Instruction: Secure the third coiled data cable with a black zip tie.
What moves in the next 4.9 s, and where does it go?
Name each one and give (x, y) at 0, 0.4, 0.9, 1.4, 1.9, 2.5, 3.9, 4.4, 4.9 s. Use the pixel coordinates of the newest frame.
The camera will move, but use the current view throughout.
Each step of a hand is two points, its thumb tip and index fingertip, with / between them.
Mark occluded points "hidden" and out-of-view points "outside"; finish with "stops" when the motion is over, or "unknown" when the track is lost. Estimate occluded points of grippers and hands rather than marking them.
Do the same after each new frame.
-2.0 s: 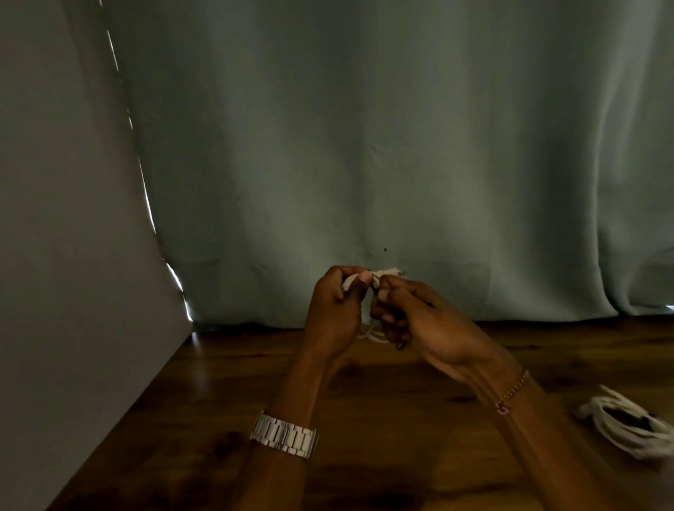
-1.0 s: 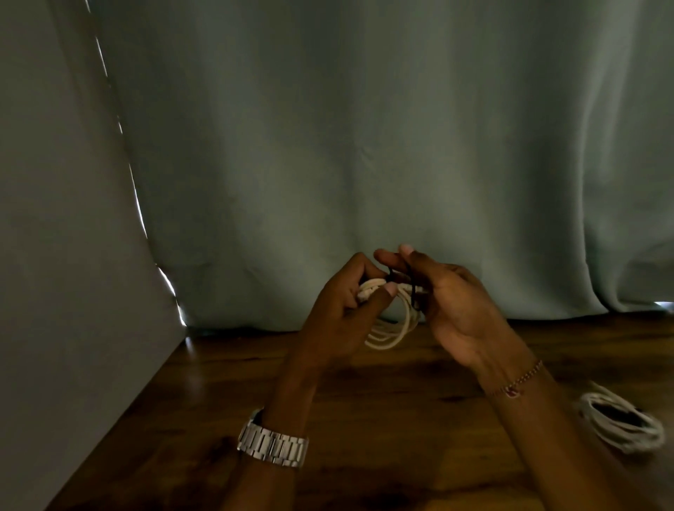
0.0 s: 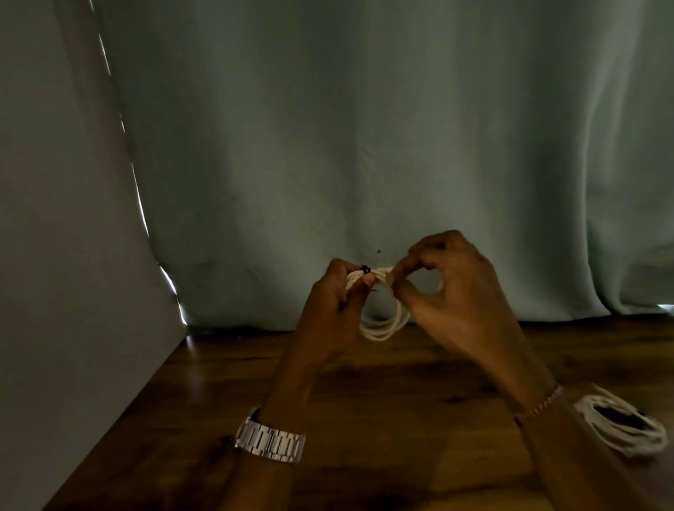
coiled white data cable: (379, 305) (375, 304) (386, 308) (393, 319) (405, 317) (408, 314) (377, 305) stops
left hand: (371, 273)/(368, 279) (368, 272)/(368, 286) (371, 276)/(375, 283) (399, 302)/(384, 299) (409, 292)/(395, 259) (410, 285)/(405, 262) (368, 266)/(370, 282) (376, 271)/(375, 283) (369, 271)/(369, 279)
right hand: (388, 277)/(390, 271) (364, 302)/(360, 293) (382, 284)/(378, 286) (400, 262)/(393, 261) (405, 257)/(396, 265) (410, 253)/(392, 268) (371, 308)/(381, 301) (373, 303)/(379, 310) (398, 264)/(394, 280)

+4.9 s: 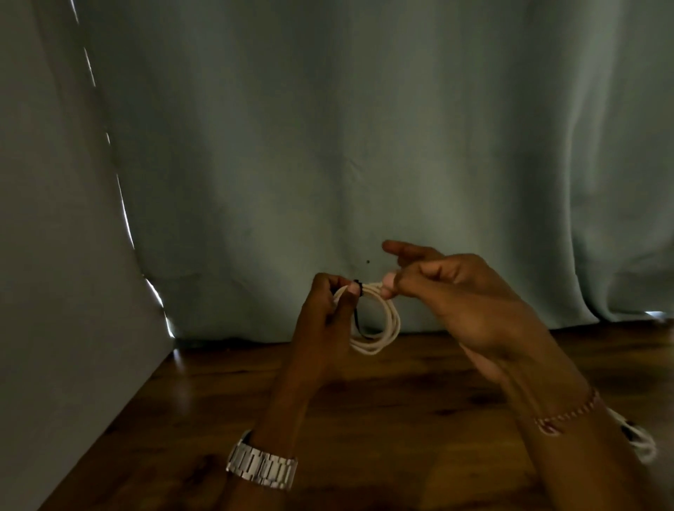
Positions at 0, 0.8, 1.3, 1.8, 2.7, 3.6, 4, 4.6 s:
coiled white data cable: (368, 317) (361, 314) (362, 315) (360, 315) (363, 309) (357, 302) (360, 306) (362, 306)
left hand: (355, 284)/(355, 292) (346, 275)/(348, 287) (345, 277)/(347, 286) (358, 279)/(346, 283) (365, 286)/(351, 283) (359, 280)/(346, 279) (365, 287)/(357, 277) (371, 292)/(364, 282)
right hand: (381, 278)/(377, 295) (347, 301)/(352, 319) (359, 276)/(348, 290) (369, 270)/(353, 278) (373, 266)/(371, 250) (374, 274)/(374, 257) (382, 285)/(372, 276) (376, 289)/(395, 256)

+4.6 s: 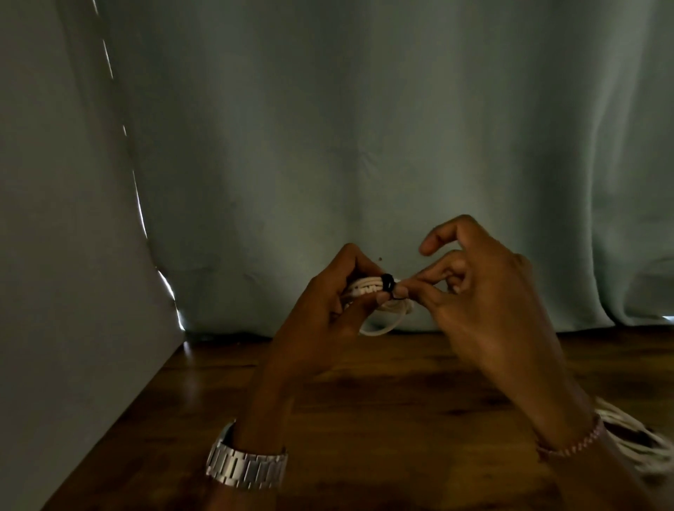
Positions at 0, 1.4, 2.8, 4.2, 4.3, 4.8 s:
coiled white data cable: (380, 302) (380, 298) (379, 291) (373, 289) stops
left hand: (390, 288)/(383, 278) (387, 274)/(377, 263) (382, 266)/(377, 257) (379, 270)/(366, 250) (376, 268)/(367, 249) (369, 258)/(370, 243)
right hand: (395, 286)/(416, 252) (393, 274)/(395, 261) (399, 263)/(399, 259) (395, 271)/(398, 253) (396, 269)/(394, 256) (391, 272)/(397, 247)

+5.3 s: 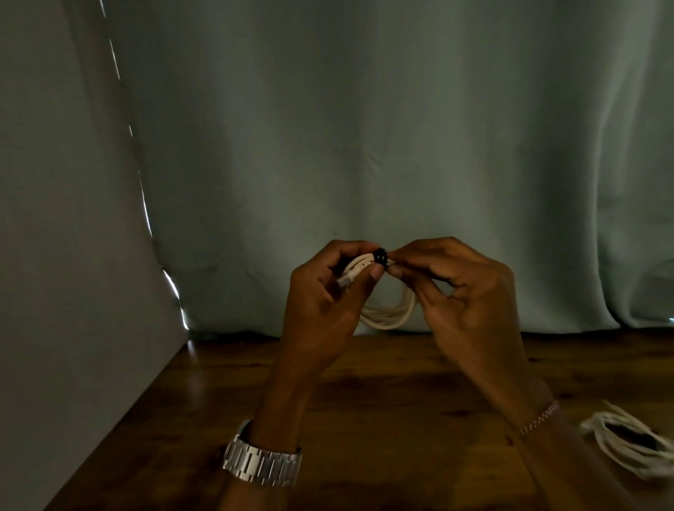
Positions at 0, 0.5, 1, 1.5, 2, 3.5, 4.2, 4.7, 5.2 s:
coiled white data cable: (379, 291) (374, 288) (384, 294) (395, 304) (385, 305) (384, 311) (390, 335) stops
left hand: (374, 266)/(376, 248) (374, 263)/(369, 249) (384, 274)/(386, 258) (394, 278)/(398, 263) (375, 269)/(383, 264) (362, 262)/(370, 271) (359, 295)/(360, 301) (351, 286)/(352, 295) (360, 284)/(357, 293)
right hand: (402, 267)/(394, 252) (393, 269)/(399, 255) (409, 274)/(408, 269) (407, 261)/(403, 259) (401, 284)/(393, 264) (384, 286)/(377, 256) (377, 310)/(380, 292) (374, 306)/(368, 288) (380, 296)/(376, 289)

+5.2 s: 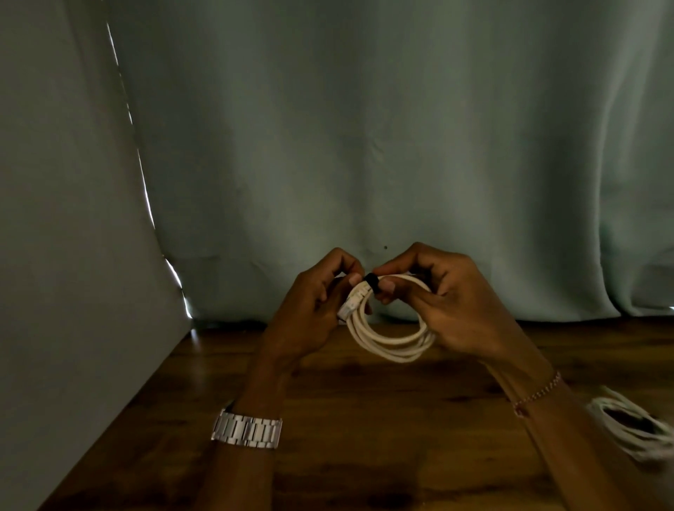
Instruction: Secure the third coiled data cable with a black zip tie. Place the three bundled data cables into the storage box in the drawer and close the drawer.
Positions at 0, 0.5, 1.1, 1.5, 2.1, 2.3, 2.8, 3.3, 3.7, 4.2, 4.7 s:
coiled white data cable: (389, 317) (393, 303) (465, 340) (557, 383) (575, 463) (598, 486) (597, 477) stops
coiled white data cable: (636, 426) (636, 426) (636, 426) (636, 426) (636, 426) (636, 426) (636, 426) (641, 439) (662, 445) outside hidden
left hand: (363, 269)/(359, 280) (374, 304)/(381, 301) (452, 353)/(439, 329) (521, 404)/(542, 363) (549, 433)/(565, 426) (579, 437)/(587, 436) (653, 434)/(647, 395) (652, 445)/(601, 389) (664, 429)/(620, 418) outside unknown
right hand: (383, 281)/(378, 274) (391, 271)/(390, 264) (486, 338)/(477, 292) (590, 417)/(566, 387) (578, 508)/(567, 460) (605, 503)/(591, 448) outside outside outside outside unknown

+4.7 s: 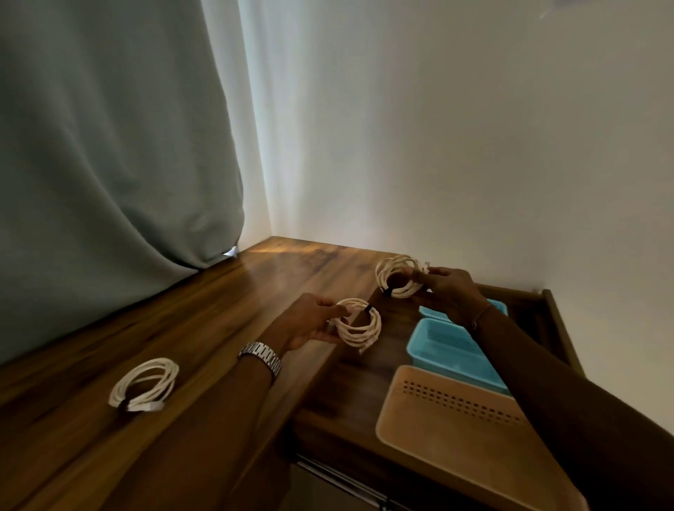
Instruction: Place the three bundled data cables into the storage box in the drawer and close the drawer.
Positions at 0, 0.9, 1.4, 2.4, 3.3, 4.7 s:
coiled white data cable: (144, 386) (144, 386) (144, 386) (144, 386) (175, 367) (468, 296)
coiled white data cable: (357, 323) (451, 416) (459, 443) stops
coiled white data cable: (400, 276) (461, 339) (456, 356) stops
left hand: (350, 312)/(350, 315) (451, 402)/(445, 391) (459, 412)/(451, 404) (271, 358)/(257, 329) (172, 423)/(123, 363) (445, 309)/(434, 289)
right hand: (405, 271)/(411, 274) (461, 334)/(478, 344) (459, 356)/(481, 353) (297, 339)/(300, 316) (177, 397)/(180, 366) (455, 307)/(464, 303)

